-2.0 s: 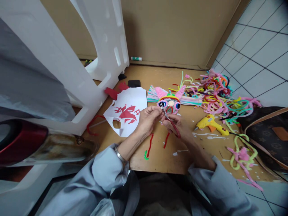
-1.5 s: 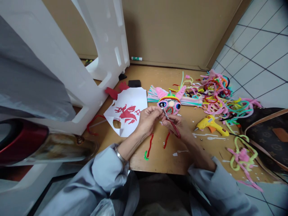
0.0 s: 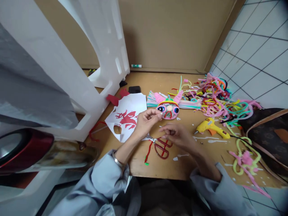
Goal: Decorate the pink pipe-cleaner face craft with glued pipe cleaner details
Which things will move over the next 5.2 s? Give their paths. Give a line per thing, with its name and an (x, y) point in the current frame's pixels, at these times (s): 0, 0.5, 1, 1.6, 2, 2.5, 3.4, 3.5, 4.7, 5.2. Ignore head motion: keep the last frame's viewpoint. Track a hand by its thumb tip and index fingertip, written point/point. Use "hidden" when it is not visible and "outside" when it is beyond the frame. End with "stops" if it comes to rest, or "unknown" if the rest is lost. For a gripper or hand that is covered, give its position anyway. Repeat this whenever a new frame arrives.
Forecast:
yellow hot glue gun: (210, 127) (210, 127) (210, 127) (210, 127) (210, 127) (210, 127) (209, 126) (208, 126) (203, 118) (202, 118)
tiny white cut-out piece: (162, 113) (167, 119) (169, 120) (169, 120) (168, 120) (168, 119) (172, 124) stops
left hand: (164, 115)/(160, 117) (168, 123)/(166, 123) (166, 123)/(167, 121) (173, 123)/(169, 123) (170, 122)/(167, 124) (168, 122)/(166, 123) (175, 126)/(170, 127) (175, 126)/(170, 128) (173, 127)/(167, 130) (173, 127)/(167, 130)
right hand: (162, 135)/(158, 133) (170, 120)/(167, 121) (170, 121)/(170, 123) (170, 119)/(171, 121) (168, 120)/(169, 122) (171, 118)/(168, 122) (209, 131)/(212, 126) (208, 131)/(210, 126) (193, 121)/(200, 123) (194, 122)/(202, 127)

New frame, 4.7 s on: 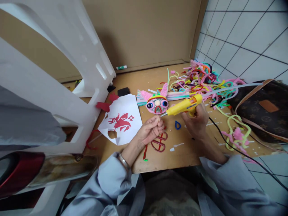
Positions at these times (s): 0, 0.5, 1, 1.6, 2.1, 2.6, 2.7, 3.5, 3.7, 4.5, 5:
yellow hot glue gun: (187, 106) (185, 106) (184, 107) (184, 107) (184, 106) (184, 107) (184, 107) (185, 107) (185, 107) (190, 108) (188, 114)
right hand: (181, 110)/(187, 111) (182, 111)/(190, 114) (181, 111)/(189, 115) (181, 112)/(190, 115) (182, 111)/(191, 116) (181, 111)/(190, 115) (182, 112)/(190, 116) (183, 112)/(190, 115) (183, 112)/(191, 115) (190, 112)/(195, 110) (191, 118)/(192, 112)

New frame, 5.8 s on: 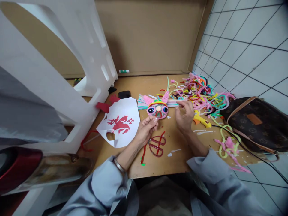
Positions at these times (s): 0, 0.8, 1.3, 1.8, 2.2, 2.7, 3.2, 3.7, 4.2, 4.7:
left hand: (159, 120)/(157, 122) (160, 119)/(157, 121) (158, 119)/(154, 120) (152, 117)/(149, 119) (150, 119)/(147, 122) (150, 120)/(147, 123) (149, 120)/(146, 123) (148, 120)/(145, 124) stops
right hand: (176, 107)/(174, 102) (166, 102)/(162, 97) (164, 109)/(163, 102) (161, 111)/(161, 106) (160, 113)/(162, 107) (160, 113)/(162, 107) (160, 114)/(161, 107) stops

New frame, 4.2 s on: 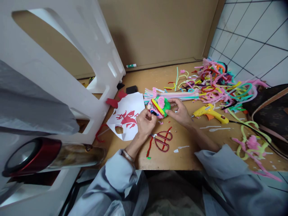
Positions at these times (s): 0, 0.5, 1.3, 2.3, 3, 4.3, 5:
left hand: (152, 116)/(149, 119) (152, 115)/(149, 119) (152, 115)/(149, 119) (152, 114)/(151, 115) (152, 114)/(153, 116) (151, 113)/(154, 113) (150, 113)/(144, 107)
right hand: (166, 111)/(167, 103) (166, 111)/(168, 103) (166, 111)/(168, 103) (167, 111)/(170, 105) (167, 111)/(170, 105) (168, 111)/(170, 105) (170, 108)/(174, 103)

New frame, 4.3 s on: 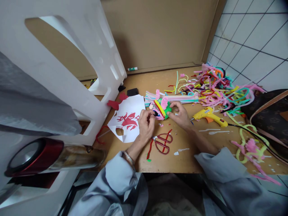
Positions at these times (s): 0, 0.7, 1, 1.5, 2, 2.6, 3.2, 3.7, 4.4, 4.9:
pink pipe-cleaner face craft: (160, 109) (161, 109) (162, 108) (163, 109) (163, 110) (164, 110) (163, 110) (164, 109) (167, 106) (167, 106)
left hand: (152, 115)/(154, 115) (150, 115)/(144, 109) (157, 115)/(149, 106) (160, 116)/(150, 107) (160, 116)/(152, 108) (160, 116)/(152, 108) (161, 115)/(154, 108) (161, 115)/(152, 108) (166, 112)/(157, 105) (165, 112)/(157, 105)
right hand: (168, 113)/(170, 108) (171, 110)/(174, 106) (172, 108)/(175, 105) (172, 112)/(173, 103) (172, 112)/(174, 102) (173, 112)/(174, 101) (176, 108)/(175, 101) (176, 108)/(176, 100) (180, 95)/(177, 99) (177, 106)/(180, 93)

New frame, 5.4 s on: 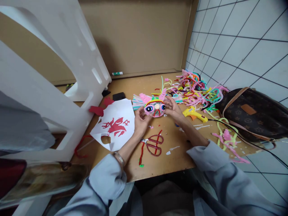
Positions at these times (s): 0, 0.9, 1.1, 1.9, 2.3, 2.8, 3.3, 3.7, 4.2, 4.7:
short red pipe cleaner: (157, 142) (157, 142) (157, 142) (157, 142) (157, 142) (157, 143) (159, 136) (158, 130) (159, 117) (156, 114)
left hand: (154, 113)/(145, 108) (152, 115)/(144, 109) (152, 115)/(143, 109) (150, 115)/(143, 109) (148, 115)/(142, 108) (146, 115)/(140, 109) (147, 115)/(141, 109) (147, 115)/(141, 109) (145, 113)/(146, 110) (154, 117)/(155, 119)
right hand: (162, 111)/(164, 97) (166, 109)/(167, 97) (165, 109)/(167, 98) (165, 108)/(163, 111) (161, 132)/(156, 134) (160, 134)/(159, 136) (163, 127)/(160, 130) (162, 120)/(162, 118) (166, 110)/(169, 109) (162, 118)/(160, 109)

